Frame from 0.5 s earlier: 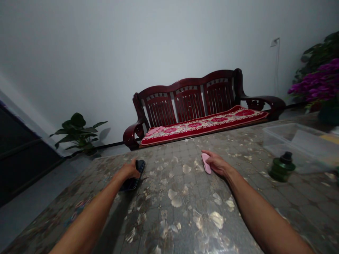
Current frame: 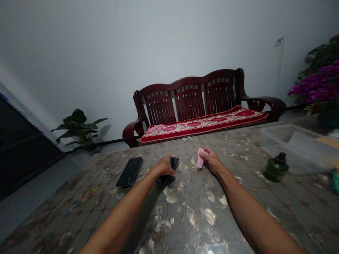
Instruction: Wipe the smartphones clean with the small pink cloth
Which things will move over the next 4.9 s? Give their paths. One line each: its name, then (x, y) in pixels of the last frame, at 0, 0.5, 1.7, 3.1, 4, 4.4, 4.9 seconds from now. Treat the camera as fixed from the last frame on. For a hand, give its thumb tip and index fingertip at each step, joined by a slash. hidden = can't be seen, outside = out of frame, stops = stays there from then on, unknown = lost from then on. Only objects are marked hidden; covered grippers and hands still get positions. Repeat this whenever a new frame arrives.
black smartphone with blue edge: (169, 171) (177, 167) (182, 172) stops
small pink cloth: (201, 158) (204, 155) (200, 158) (185, 160) (185, 158) (182, 159) (180, 158)
left hand: (172, 177)/(170, 156) (183, 179)/(178, 158) (184, 188)/(187, 178) (179, 186)/(184, 181) stops
right hand: (199, 154)/(201, 150) (200, 150)/(200, 148) (196, 155)/(197, 150) (185, 161)/(184, 164) (184, 159)/(184, 160) (182, 160)/(182, 162) (181, 159)/(179, 160)

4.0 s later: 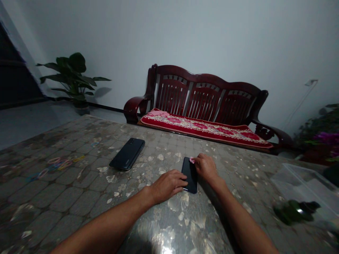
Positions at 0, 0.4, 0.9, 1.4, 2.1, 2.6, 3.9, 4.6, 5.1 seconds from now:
small pink cloth: (192, 160) (189, 161) (187, 159) (189, 160) (184, 171) (191, 166) (194, 170) (195, 187) (185, 184)
left hand: (184, 190)/(188, 187) (184, 190)/(188, 187) (184, 189)/(188, 187) (184, 189)/(188, 186) (186, 189)/(187, 189) (186, 189)/(187, 189) (185, 180)/(187, 179) (183, 166)/(190, 168) (183, 166)/(191, 166)
right hand: (194, 162)/(191, 162) (191, 162)/(188, 163) (190, 161)/(186, 160) (192, 163)/(187, 162) (189, 171)/(183, 170) (194, 168)/(189, 167) (197, 172)/(192, 171) (199, 190)/(197, 191) (189, 186)/(187, 187)

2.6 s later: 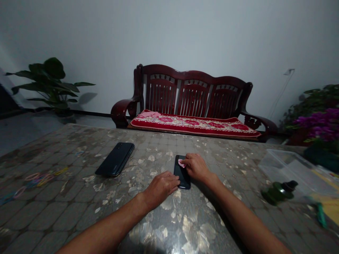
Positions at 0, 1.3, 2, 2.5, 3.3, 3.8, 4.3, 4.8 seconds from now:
small pink cloth: (182, 163) (186, 167) (186, 183) (176, 181) (182, 172) (187, 177) (192, 177) (196, 169)
left hand: (178, 187)/(179, 187) (175, 177)/(178, 176) (174, 164)/(182, 165) (175, 164)/(183, 163) (174, 163)/(182, 164) (175, 163)/(182, 163) (175, 164)/(189, 159) (170, 176)/(178, 166)
right hand: (185, 164)/(180, 164) (188, 168)/(183, 168) (191, 185)/(188, 187) (180, 183)/(178, 185) (185, 175)/(181, 175) (192, 183)/(187, 184) (195, 179)/(192, 180) (201, 171)/(194, 169)

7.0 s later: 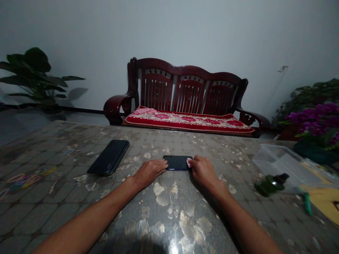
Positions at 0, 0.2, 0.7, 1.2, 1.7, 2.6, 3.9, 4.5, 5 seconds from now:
small pink cloth: (189, 162) (186, 164) (185, 161) (182, 161) (179, 163) (185, 154) (172, 161) stops
left hand: (165, 169)/(169, 168) (165, 169)/(169, 167) (165, 169)/(169, 168) (166, 169)/(169, 168) (165, 169)/(169, 168) (165, 169)/(169, 168) (166, 169)/(169, 169) (166, 169)/(168, 169) (166, 171)/(170, 155)
right hand: (193, 165)/(189, 165) (190, 167)/(185, 165) (188, 163)/(185, 162) (185, 163)/(181, 161) (183, 164)/(179, 164) (186, 157)/(184, 157) (175, 163)/(172, 162) (174, 165)/(171, 163) (173, 164)/(170, 163)

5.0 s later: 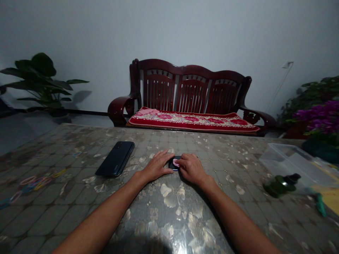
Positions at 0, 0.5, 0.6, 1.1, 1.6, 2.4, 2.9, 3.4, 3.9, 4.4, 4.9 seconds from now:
small pink cloth: (176, 162) (171, 166) (173, 166) (177, 167) (183, 165) (192, 158) (192, 156) (195, 152) stops
left hand: (172, 172)/(175, 155) (172, 170)/(175, 158) (172, 169)/(175, 158) (170, 170)/(174, 159) (170, 170)/(175, 160) (171, 171)/(176, 162) (170, 170)/(176, 162) (171, 168)/(176, 161) (172, 169)/(176, 161) (170, 168)/(172, 151) (170, 170)/(172, 150)
right hand: (179, 165)/(175, 163) (174, 167)/(170, 166) (176, 167)/(172, 167) (181, 169)/(177, 169) (186, 168)/(183, 168) (195, 161)/(190, 159) (196, 158)/(190, 155) (194, 152)/(191, 152) (195, 154)/(193, 153) (197, 156)/(195, 155) (195, 154)/(195, 154)

